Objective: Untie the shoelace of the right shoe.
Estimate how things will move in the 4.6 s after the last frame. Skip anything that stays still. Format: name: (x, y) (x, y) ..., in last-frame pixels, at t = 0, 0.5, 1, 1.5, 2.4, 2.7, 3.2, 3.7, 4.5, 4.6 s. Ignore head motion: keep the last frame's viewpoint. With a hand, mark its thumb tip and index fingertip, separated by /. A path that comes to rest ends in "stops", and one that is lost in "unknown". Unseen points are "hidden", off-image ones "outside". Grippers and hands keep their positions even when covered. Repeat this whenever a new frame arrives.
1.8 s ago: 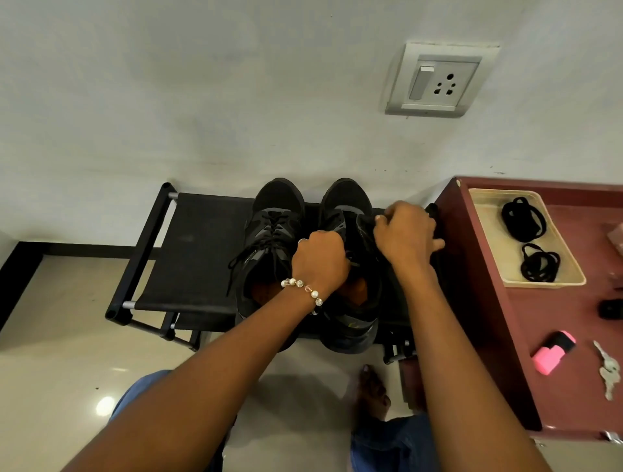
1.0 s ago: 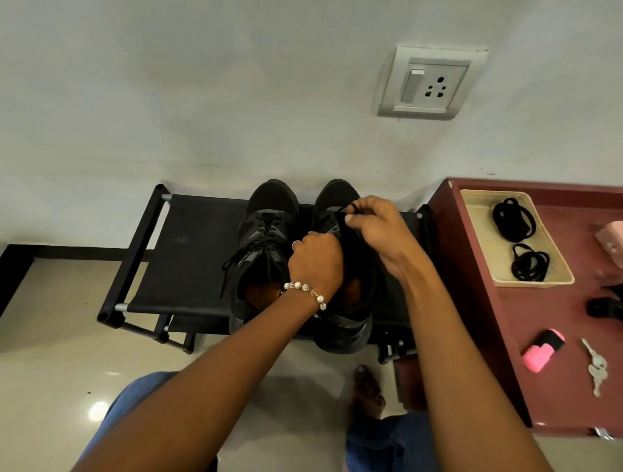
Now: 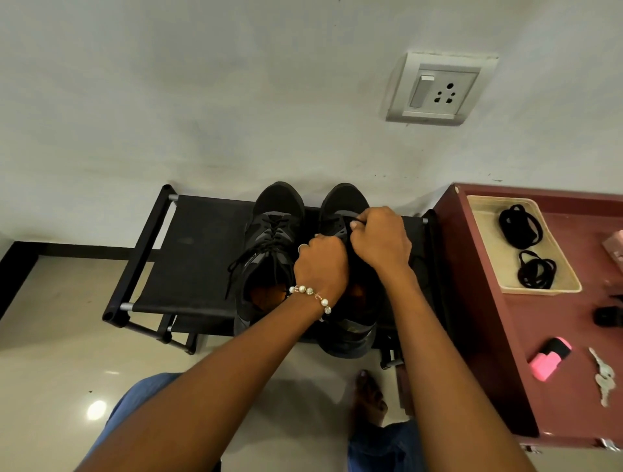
black shoelace: (349, 223) (407, 200) (348, 225) (405, 185) (361, 227) (363, 231) (389, 242) (386, 248) (355, 220) (350, 188)
left hand: (328, 249)/(324, 248) (332, 250)/(324, 248) (331, 249)/(326, 248) (329, 250)/(325, 249) (332, 250)/(326, 250) (336, 254)/(328, 250) (352, 259)/(333, 262) (355, 224)/(358, 217) (339, 187)/(346, 198) (328, 161)/(335, 170)
right hand: (356, 223)/(359, 231) (421, 159)/(420, 161) (350, 223)/(356, 221) (420, 159)/(417, 164) (362, 210)/(350, 211) (366, 217)/(361, 216) (384, 229)/(387, 236) (400, 239)/(403, 226) (365, 263)/(370, 270) (366, 263)/(370, 270)

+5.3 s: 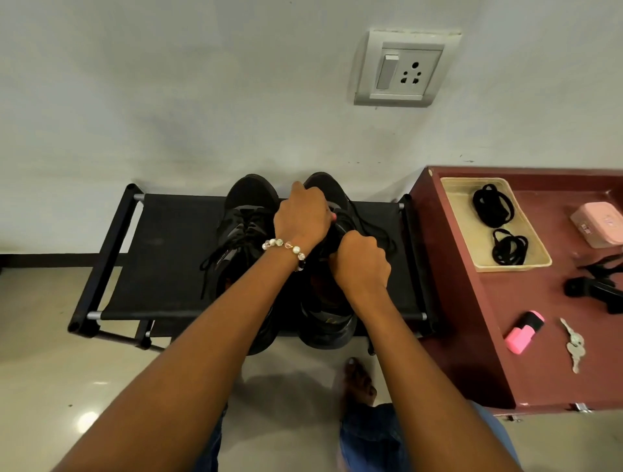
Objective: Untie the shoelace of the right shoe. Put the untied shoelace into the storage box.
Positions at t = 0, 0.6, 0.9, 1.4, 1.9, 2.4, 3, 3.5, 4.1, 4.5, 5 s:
black shoelace: (349, 216) (290, 177) (343, 212) (330, 206) (334, 209) (336, 213) (288, 211) (264, 194) (270, 144) (270, 169) (256, 133)
left hand: (331, 211)/(320, 213) (269, 125)/(280, 128) (331, 209)/(330, 207) (311, 182)/(320, 187) (330, 200)/(327, 201) (324, 205)/(314, 212) (288, 192)/(295, 198) (258, 165)/(267, 168) (238, 151)/(259, 148) (256, 140)/(255, 129) (221, 132)/(240, 154)
right hand: (342, 248)/(347, 255) (343, 248)/(346, 258) (340, 247)/(348, 256) (344, 247)/(347, 258) (340, 245)/(346, 252) (343, 244)/(347, 251) (344, 245)/(348, 255) (258, 188)/(268, 181) (286, 148)/(292, 137) (268, 134)/(255, 137) (245, 129)/(232, 117)

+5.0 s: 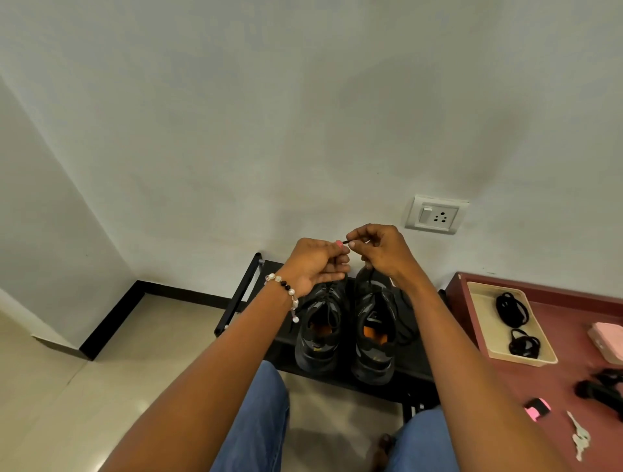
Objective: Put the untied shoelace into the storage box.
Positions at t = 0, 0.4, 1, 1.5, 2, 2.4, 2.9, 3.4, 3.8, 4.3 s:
black shoelace: (356, 245) (339, 248) (340, 243) (335, 247) (344, 252) (340, 257) (341, 254) (343, 266) (346, 259) (355, 273)
left hand: (343, 244)/(348, 253) (333, 217)/(340, 211) (336, 241)/(352, 236) (336, 247)/(337, 234) (342, 249)/(358, 238) (336, 258)/(340, 246) (338, 248)/(353, 242) (338, 266)/(349, 255) (343, 256)/(358, 245) (347, 274)/(364, 265)
right hand: (351, 243)/(348, 238) (343, 263)/(336, 263) (350, 221)/(350, 234) (344, 274)/(348, 279) (361, 240)/(360, 257) (347, 271)/(348, 276) (357, 255)/(355, 269) (349, 256)/(349, 260) (360, 247)/(357, 264) (358, 244)/(358, 250)

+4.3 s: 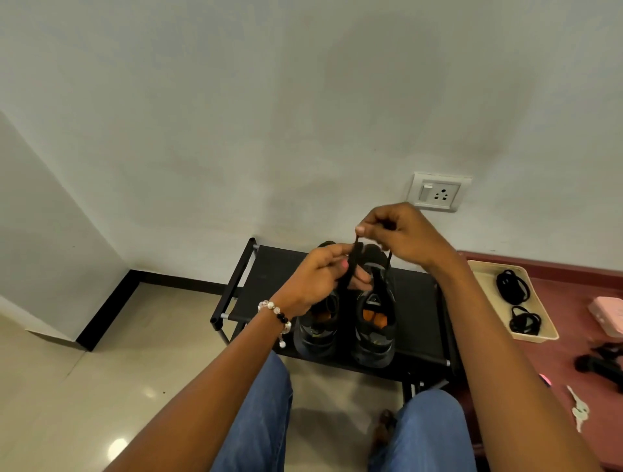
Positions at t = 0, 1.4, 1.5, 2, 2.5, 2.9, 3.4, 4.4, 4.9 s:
black shoelace: (353, 258) (324, 239) (324, 241) (336, 252) (341, 267) (339, 263) (376, 262) (486, 279) (480, 282)
left hand: (344, 260)/(362, 249) (302, 227)/(325, 226) (304, 229)/(325, 228) (318, 241)/(333, 246) (326, 260)/(333, 265) (321, 258)/(331, 259) (360, 249)/(367, 260) (470, 263)/(478, 264) (459, 269)/(476, 260)
right hand: (356, 227)/(356, 234) (336, 246)/(319, 254) (333, 248)/(318, 264) (350, 249)/(341, 254) (350, 262)/(347, 262) (353, 257)/(349, 257) (389, 258)/(385, 257) (493, 284)/(496, 285) (486, 284)/(491, 295)

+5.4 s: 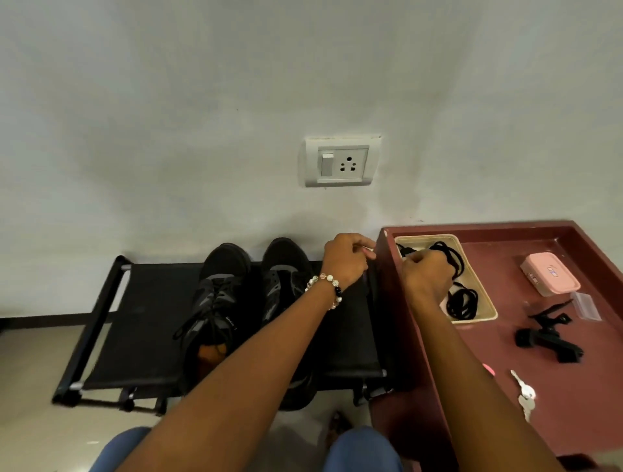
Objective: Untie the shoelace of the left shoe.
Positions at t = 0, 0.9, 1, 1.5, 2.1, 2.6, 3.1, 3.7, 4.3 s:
black shoelace: (209, 309) (214, 303) (220, 303) (222, 303) (224, 296) (228, 290) (227, 296) (186, 290) (224, 300)
left hand: (357, 252)/(372, 249) (187, 322)/(186, 312) (203, 321)/(200, 306) (212, 327)/(207, 300) (215, 327)/(208, 295) (211, 332)/(213, 297) (206, 306)/(207, 302) (129, 268)/(118, 252) (204, 319)/(205, 309)
right hand: (413, 260)/(407, 260) (207, 314)/(212, 301) (209, 312)/(213, 300) (210, 304)/(206, 305) (210, 305)/(211, 285) (232, 278)/(226, 272) (205, 337)/(218, 315) (200, 329)/(204, 293) (203, 326)/(211, 305)

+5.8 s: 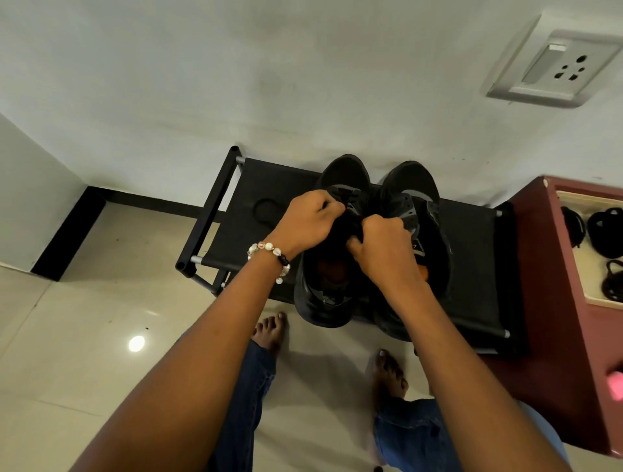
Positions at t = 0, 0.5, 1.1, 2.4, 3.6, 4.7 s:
black shoelace: (347, 208) (347, 205) (264, 156) (375, 173) (347, 201) (324, 199)
left hand: (341, 203)/(335, 219) (351, 204)/(338, 222) (246, 135)/(239, 127) (340, 238)/(330, 210) (339, 199)/(335, 199) (310, 174)/(314, 175)
right hand: (353, 234)/(363, 240) (358, 231)/(363, 223) (356, 233)/(365, 223) (440, 163)/(434, 139) (365, 228)/(378, 214) (367, 242)/(363, 254)

